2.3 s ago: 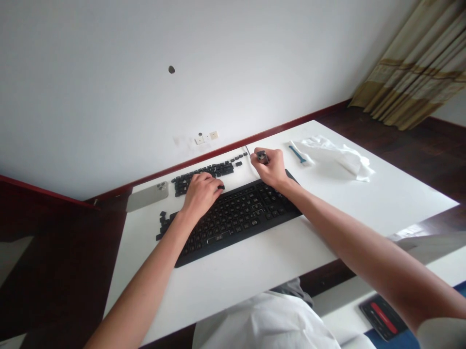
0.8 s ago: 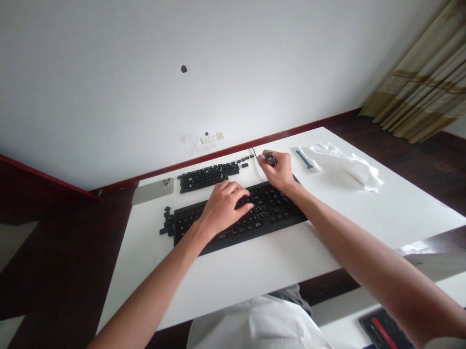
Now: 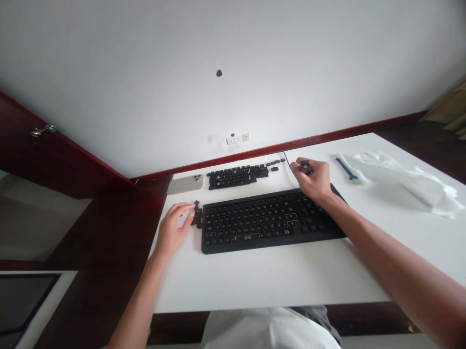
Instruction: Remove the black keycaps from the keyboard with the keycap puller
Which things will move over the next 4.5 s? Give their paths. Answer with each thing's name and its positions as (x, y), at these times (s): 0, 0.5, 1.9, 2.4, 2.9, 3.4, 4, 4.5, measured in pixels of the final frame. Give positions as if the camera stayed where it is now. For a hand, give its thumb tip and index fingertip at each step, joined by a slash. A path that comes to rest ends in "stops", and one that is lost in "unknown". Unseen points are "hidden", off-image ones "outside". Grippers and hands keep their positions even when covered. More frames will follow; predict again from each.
silver smartphone: (186, 184) (186, 184) (178, 185) stops
small black keycap: (197, 203) (197, 203) (197, 203) (197, 203) (197, 198) (201, 189) (205, 179) (207, 177)
left hand: (193, 213)/(197, 207) (184, 204)/(194, 198) (186, 179)/(174, 176) (193, 201)/(193, 200) (199, 198)/(200, 198) (205, 180)/(206, 178) (202, 183)/(207, 180) (203, 182)/(210, 177)
right hand: (294, 165)/(309, 176) (291, 166)/(306, 178) (287, 167)/(300, 178) (286, 168)/(299, 179) (287, 167)/(300, 178) (288, 166)/(302, 178) stops

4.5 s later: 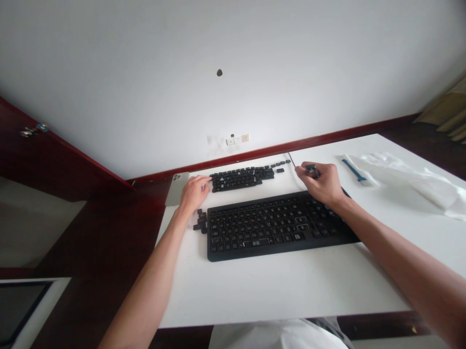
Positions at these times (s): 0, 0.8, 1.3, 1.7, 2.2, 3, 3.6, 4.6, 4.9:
black keycap: (199, 211) (200, 210) (201, 199) (210, 184) (211, 181) (212, 181) (212, 181) hidden hidden
black keycap: (202, 215) (202, 215) (202, 215) (202, 215) (202, 215) (203, 214) (203, 196) (211, 185) (210, 184)
left hand: (207, 184)/(213, 179) (189, 216)/(200, 212) (191, 205)/(202, 200) (197, 192)/(209, 184) (198, 192)/(210, 181) (184, 218)/(200, 216) (188, 206)/(203, 198) (194, 196)/(211, 185) (192, 199)/(208, 187)
right hand: (298, 169)/(316, 180) (297, 170)/(312, 181) (298, 169)/(312, 181) (301, 167)/(317, 179) (299, 170)/(314, 180) (293, 174)/(308, 183) stops

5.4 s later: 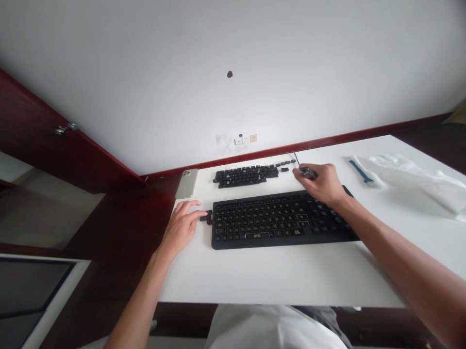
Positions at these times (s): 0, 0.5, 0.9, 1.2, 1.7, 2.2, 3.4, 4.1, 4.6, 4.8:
black keycap: (208, 213) (209, 200) (213, 186) (215, 185) (215, 184) (215, 183) (216, 181) (215, 181) hidden hidden
left hand: (191, 217)/(207, 216) (194, 206)/(209, 202) (200, 190)/(213, 186) (202, 191)/(215, 185) (202, 190)/(216, 184) (202, 190)/(215, 184) (202, 189)/(215, 181) (191, 204)/(206, 204) (188, 229)/(205, 222) (190, 222)/(204, 217)

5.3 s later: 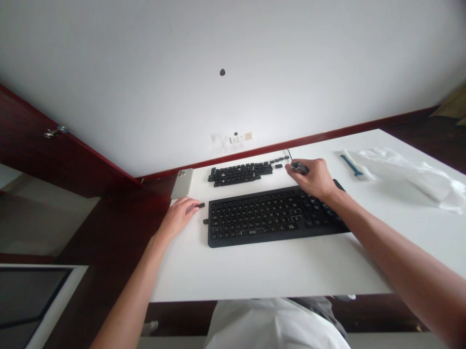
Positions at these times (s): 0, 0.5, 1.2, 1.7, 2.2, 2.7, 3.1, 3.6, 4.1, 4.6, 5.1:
long black keycap: (200, 206) (200, 202) (200, 206) (201, 199) (202, 194) (200, 199) (201, 201) (203, 194) (210, 184) stops
left hand: (199, 208)/(202, 206) (196, 202)/(202, 201) (196, 202)/(203, 201) (193, 208)/(201, 207) (200, 197)/(205, 194) (198, 195)/(201, 199) (197, 196)/(201, 196) (194, 203)/(204, 195) (202, 193)/(211, 185) (204, 192)/(213, 184) (192, 222)/(207, 219)

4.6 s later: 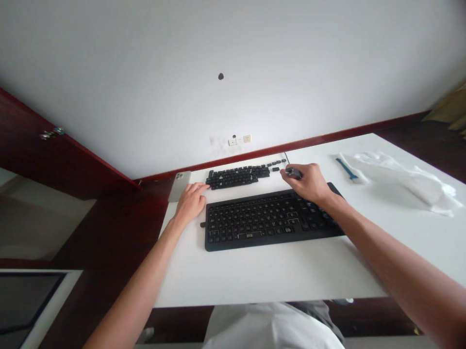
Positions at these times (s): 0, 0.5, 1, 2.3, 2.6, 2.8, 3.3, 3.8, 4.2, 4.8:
dark keycap puller tool: (294, 174) (291, 174) (291, 174) (295, 173) (302, 167) (320, 157) (323, 155) (314, 159) (305, 161) (319, 156)
small black keycap: (202, 225) (203, 225) (203, 221) (207, 188) (205, 186) hidden hidden hidden hidden hidden
left hand: (201, 195)/(210, 186) (189, 225)/(204, 222) (192, 228)/(206, 220) (199, 194)/(208, 185) (223, 207)/(225, 191) (258, 250)/(264, 203) (279, 251)/(287, 196) (269, 253)/(283, 201) (272, 254)/(281, 204) (271, 255)/(279, 204)
right hand: (283, 174)/(296, 181) (280, 175)/(293, 183) (280, 175)/(295, 183) (284, 172)/(296, 180) (289, 167)/(302, 176) (306, 153)/(318, 168) (310, 152)/(318, 167) (301, 157)/(312, 170) (291, 162)/(304, 171) (301, 153)/(306, 166)

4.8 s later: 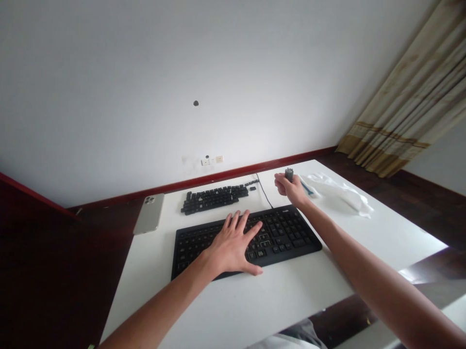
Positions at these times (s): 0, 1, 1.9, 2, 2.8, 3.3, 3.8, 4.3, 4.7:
dark keycap puller tool: (289, 177) (278, 188) (275, 187) (275, 186) (285, 189) (287, 189) (286, 189) (285, 192) (289, 191)
right hand: (275, 174)/(280, 186) (267, 191)/(272, 201) (263, 189)/(267, 195) (262, 189)/(267, 195) (272, 190)/(277, 196) (272, 189)/(278, 196) (271, 190)/(277, 197) (270, 192)/(277, 200) (274, 189)/(281, 197)

